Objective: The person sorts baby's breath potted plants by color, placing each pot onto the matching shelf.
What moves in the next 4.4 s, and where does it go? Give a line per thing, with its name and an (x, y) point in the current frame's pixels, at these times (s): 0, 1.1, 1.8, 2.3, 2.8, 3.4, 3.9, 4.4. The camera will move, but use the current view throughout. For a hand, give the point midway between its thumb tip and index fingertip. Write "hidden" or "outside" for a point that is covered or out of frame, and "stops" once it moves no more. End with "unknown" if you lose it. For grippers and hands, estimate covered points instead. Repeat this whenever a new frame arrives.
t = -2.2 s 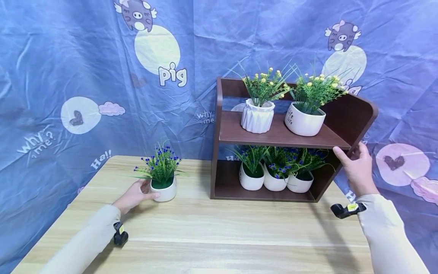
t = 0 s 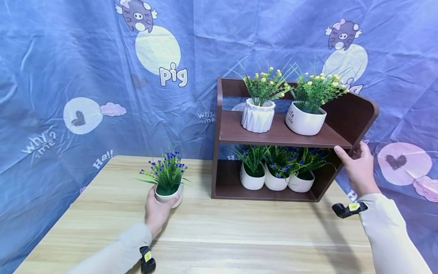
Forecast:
white pot of blue baby's breath: (168, 187) (215, 209) (236, 194) (232, 186) (232, 182) stops
left hand: (169, 192) (218, 217) (239, 201) (236, 192) (237, 188) (236, 185) (234, 187) (238, 194)

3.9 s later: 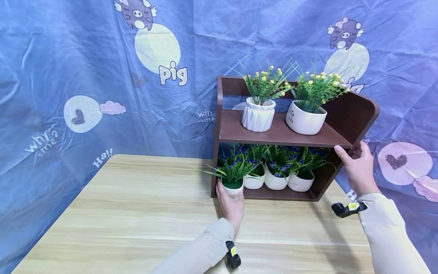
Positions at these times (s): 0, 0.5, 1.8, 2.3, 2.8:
white pot of blue baby's breath: (233, 180) (233, 181) (231, 173) (230, 169) hidden
left hand: (234, 186) (238, 193) (243, 200) (242, 193) unknown

